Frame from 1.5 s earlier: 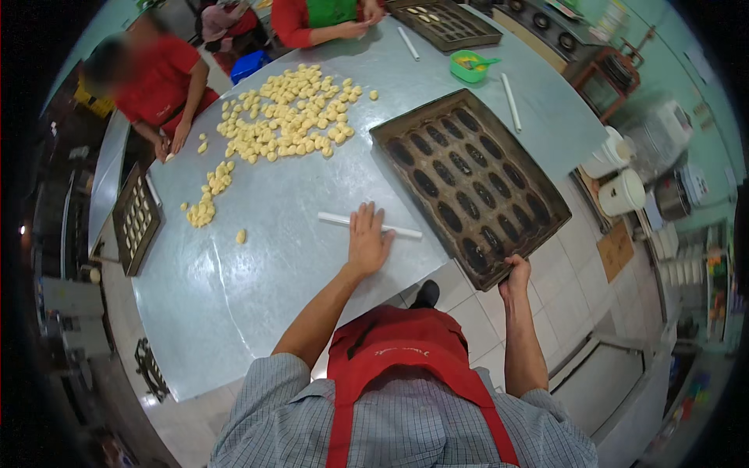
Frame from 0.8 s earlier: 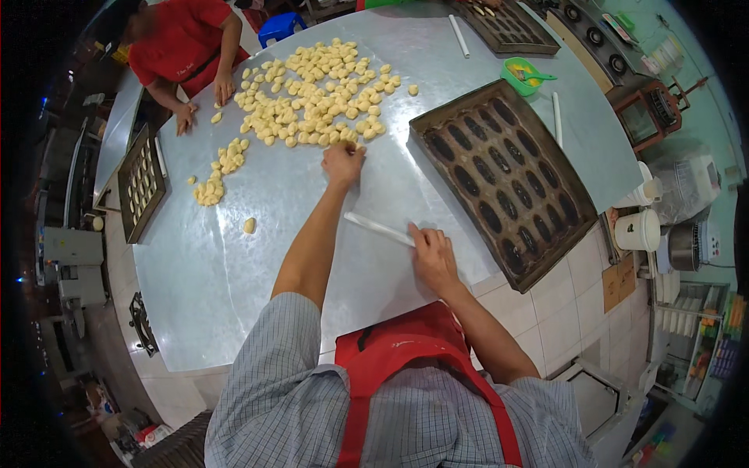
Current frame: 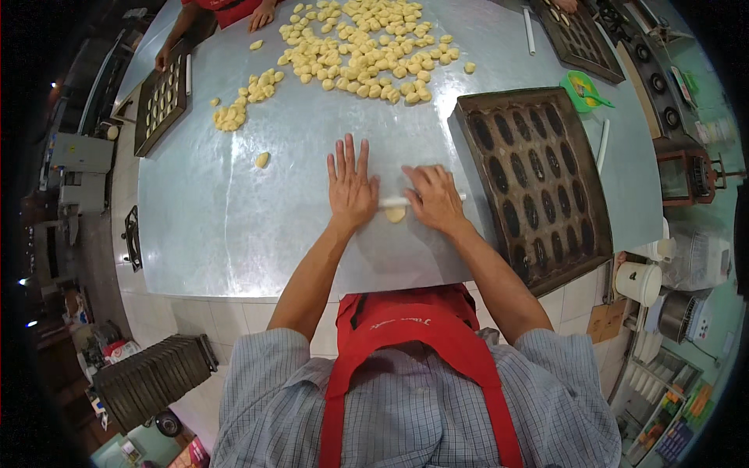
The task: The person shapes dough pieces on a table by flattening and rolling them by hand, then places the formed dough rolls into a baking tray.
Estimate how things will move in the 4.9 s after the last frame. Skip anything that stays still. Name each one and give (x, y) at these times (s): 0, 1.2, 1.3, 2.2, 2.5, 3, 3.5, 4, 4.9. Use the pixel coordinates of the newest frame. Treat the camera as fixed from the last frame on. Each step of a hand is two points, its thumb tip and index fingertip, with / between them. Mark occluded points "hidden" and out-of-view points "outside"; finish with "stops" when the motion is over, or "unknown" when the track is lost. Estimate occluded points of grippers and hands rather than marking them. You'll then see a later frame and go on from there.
white rolling pin: (399, 202) (427, 163) (427, 163) (427, 163) (427, 163) (380, 173) (409, 152) stops
yellow dough piece: (396, 213) hidden hidden (482, 111) stops
yellow dough piece: (262, 159) (262, 159) (262, 159) (357, 199) (367, 195) (383, 187) (388, 193) (411, 172) (454, 133)
left hand: (378, 190)/(368, 156) (279, 184)/(268, 173) (262, 163)/(250, 156) (358, 202)/(354, 191) (385, 203)/(383, 185) (367, 161)/(358, 127) (387, 210)/(385, 186) (361, 210)/(359, 190) (317, 160)/(310, 159)
right hand: (408, 201)/(404, 180) (374, 235)/(380, 197) (365, 212)/(374, 174) (484, 116)/(490, 113) (456, 147)/(464, 129) (396, 176)/(395, 157) (411, 181)/(410, 163) (371, 186)/(376, 164) (458, 147)/(465, 140)

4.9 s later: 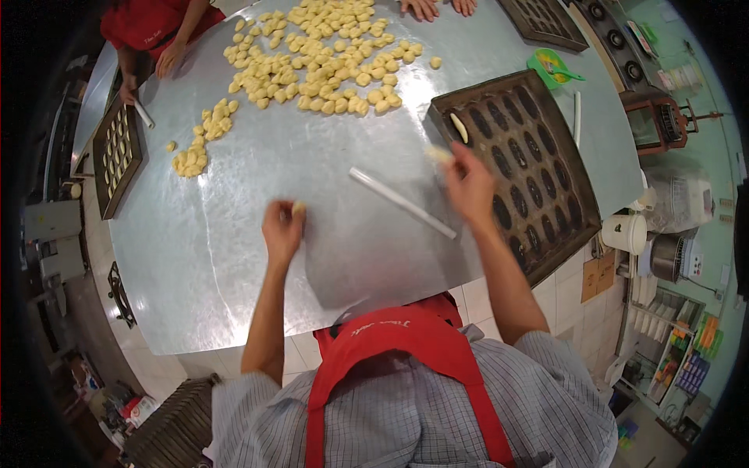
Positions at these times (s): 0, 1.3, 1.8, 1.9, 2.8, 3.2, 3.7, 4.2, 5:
white rolling pin: (404, 202) (400, 249) (414, 208) (414, 208) (414, 208) (414, 208) (414, 208) (401, 227) (396, 215)
yellow dough piece: (439, 154) (491, 125) stops
yellow dough piece: (298, 208) (386, 231) (387, 243) (381, 245) (393, 243) (506, 111) (510, 119) stops
yellow dough piece: hidden hidden hidden hidden (302, 124) (327, 255) (373, 250) (380, 251) (377, 262)
yellow dough piece: hidden hidden hidden hidden (315, 121) (286, 183) stops
left hand: (298, 203)/(291, 202) (392, 266)/(386, 235) (394, 271)/(388, 248) (389, 268)/(384, 248) (297, 128)/(285, 124) (321, 248)/(313, 240) (368, 243)/(364, 234) (388, 255)/(380, 240) (393, 278)/(385, 253)
right hand: (443, 165)/(448, 156) (409, 240)/(410, 222) (407, 248)/(394, 238) (388, 233)/(383, 223) (402, 246)/(399, 232) (506, 114)/(511, 112) (475, 140)/(483, 125) (412, 230)/(410, 215) (405, 225)/(406, 208)

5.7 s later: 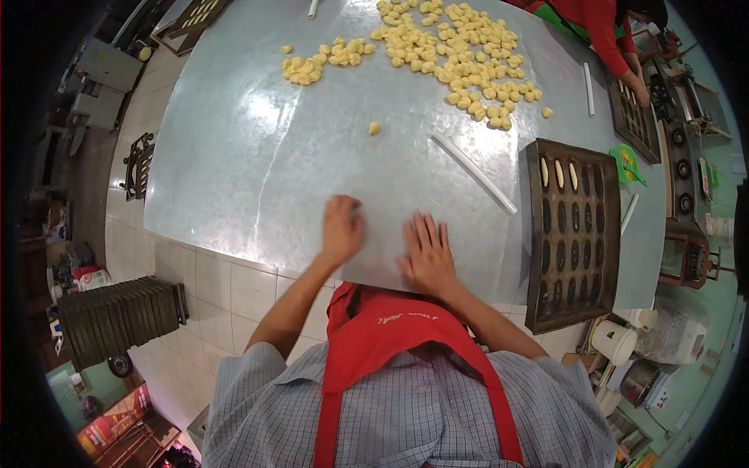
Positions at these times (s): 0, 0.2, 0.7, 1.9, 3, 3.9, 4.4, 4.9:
white rolling pin: (475, 171) (475, 171) (475, 171) (444, 216) (487, 178) stops
yellow dough piece: (434, 228) (435, 228) (438, 229) (596, 178) stops
yellow dough piece: (374, 129) (374, 129) (347, 154) (444, 215) hidden (432, 234) (546, 205) (599, 204)
left hand: (362, 215)/(361, 203) (362, 156)/(358, 144) (342, 155)/(341, 146) (424, 198)/(424, 164) (413, 233)/(417, 210) (310, 92)/(307, 89) (315, 106)/(302, 89) (311, 113)/(310, 115)
right hand: (402, 248)/(407, 217) (406, 225)/(417, 194) (451, 235)/(452, 224) (452, 217)/(452, 201) (429, 211)/(433, 188) (445, 247)/(444, 231) (544, 215)/(548, 209) (596, 208)/(598, 209)

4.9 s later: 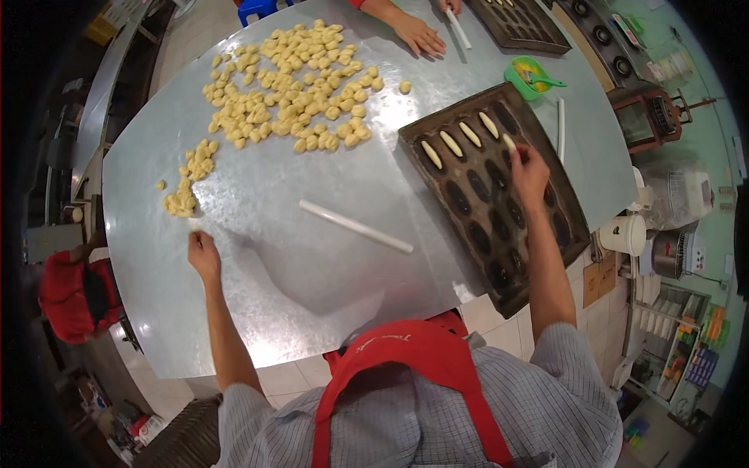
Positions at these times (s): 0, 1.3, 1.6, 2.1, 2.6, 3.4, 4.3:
clump of stuck-together dough pieces: (179, 202) (179, 202) (178, 202) (193, 219) (200, 242) (204, 235) (210, 227)
yellow dough piece: hidden (179, 246) (246, 302) stops
pair of stuck-together dough pieces: hidden hidden hidden (251, 191) (242, 205) stops
left hand: (201, 233)/(202, 234) (195, 238)/(190, 234) (197, 245)/(196, 234) (193, 218)/(193, 208) (212, 275)/(221, 273) (214, 283)/(216, 275) (193, 260)/(195, 251)
right hand: (510, 148)/(514, 145) (289, 240)/(287, 218) (205, 201)/(218, 190) (248, 191)/(254, 180) (207, 259)/(221, 261) (240, 259)/(237, 256) (244, 237)/(246, 222)

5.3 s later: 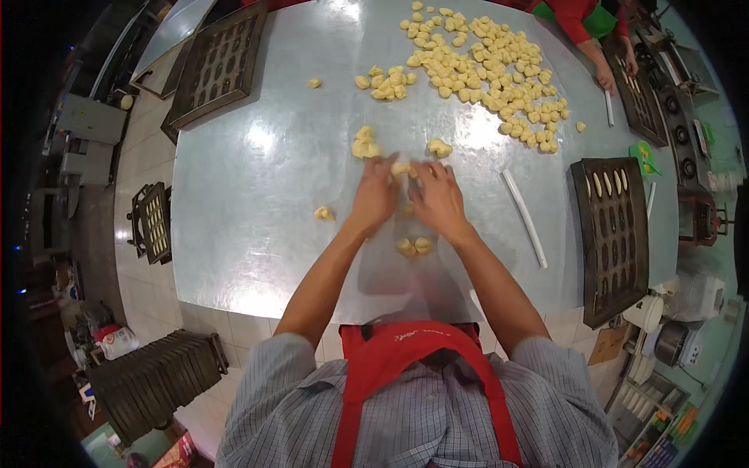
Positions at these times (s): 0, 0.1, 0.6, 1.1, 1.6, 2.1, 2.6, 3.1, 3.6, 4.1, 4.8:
white rolling pin: (525, 218) (525, 218) (525, 218) (525, 218) (525, 218) (525, 218) (525, 218) (525, 218) (525, 218) (530, 219) (534, 256)
clump of stuck-together dough pieces: (365, 144) (365, 144) (375, 143) (395, 159) (406, 184) (422, 206) hidden hidden hidden hidden hidden
yellow dough piece: (424, 246) (424, 246) (424, 246) (424, 246) (424, 246) (424, 246) (424, 246) (424, 246) (424, 246) (447, 251) (511, 255)
yellow dough piece: (405, 247) (405, 247) (405, 247) (405, 247) (405, 247) (405, 247) (405, 247) (405, 247) (405, 247) (412, 246) (423, 253)
left hand: (396, 183)/(397, 162) (397, 174)/(396, 161) (378, 200)/(382, 198) (382, 155)/(384, 160) (393, 184)/(391, 175) (412, 205)/(420, 195) (373, 184)/(372, 179) (366, 225)/(352, 216) (350, 194)/(345, 180) (448, 257)/(446, 246) (490, 229)/(490, 197)
right hand: (414, 189)/(413, 168) (424, 179)/(422, 165) (368, 160)/(380, 151) (394, 168)/(401, 161) (418, 183)/(422, 157) (423, 216)/(425, 184) (464, 223)/(459, 220) (386, 217)/(387, 192) (401, 174)/(404, 148) (527, 228)/(534, 210) (517, 247)/(517, 231)

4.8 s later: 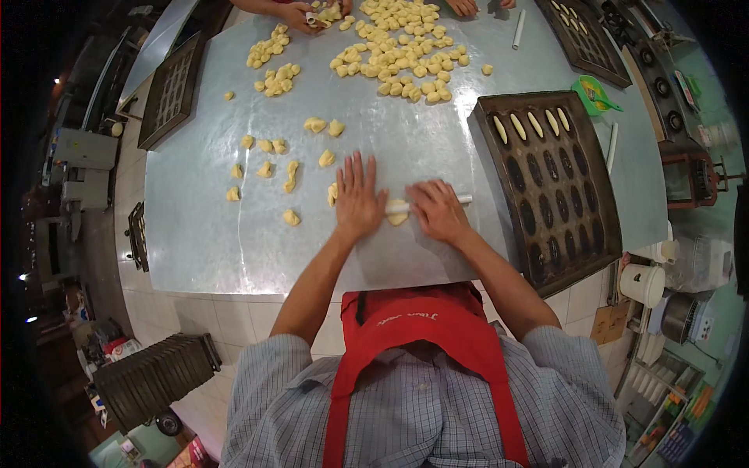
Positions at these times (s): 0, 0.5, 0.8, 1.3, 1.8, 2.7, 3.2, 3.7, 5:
white rolling pin: (405, 207) (438, 197) (445, 172) (445, 172) (445, 172) (455, 182) (411, 224) (444, 163) (444, 163)
yellow dough piece: (398, 213) (397, 215) (400, 222) (397, 226) (394, 231) (520, 171) stops
yellow dough piece: (290, 216) (290, 216) (290, 216) (290, 216) (301, 201) (419, 210) (409, 210) (409, 219) hidden
yellow dough piece: (289, 186) (289, 186) (289, 186) (289, 186) (289, 186) (289, 186) (289, 186) (289, 186) (352, 231)
left hand: (384, 191)/(373, 157) (402, 249)/(402, 218) (398, 250)/(397, 223) (298, 204)/(289, 189) (310, 202)/(306, 193) (408, 227)/(415, 211) (397, 226)/(395, 192) (405, 252)/(408, 225) (352, 226)/(350, 221)
right hand: (418, 207)/(411, 189) (434, 208)/(439, 191) (414, 242)/(406, 221) (382, 242)/(386, 209) (407, 238)/(409, 220) (455, 197)/(460, 179) (423, 230)/(430, 207) (422, 240)/(415, 218) (517, 179)/(521, 173)

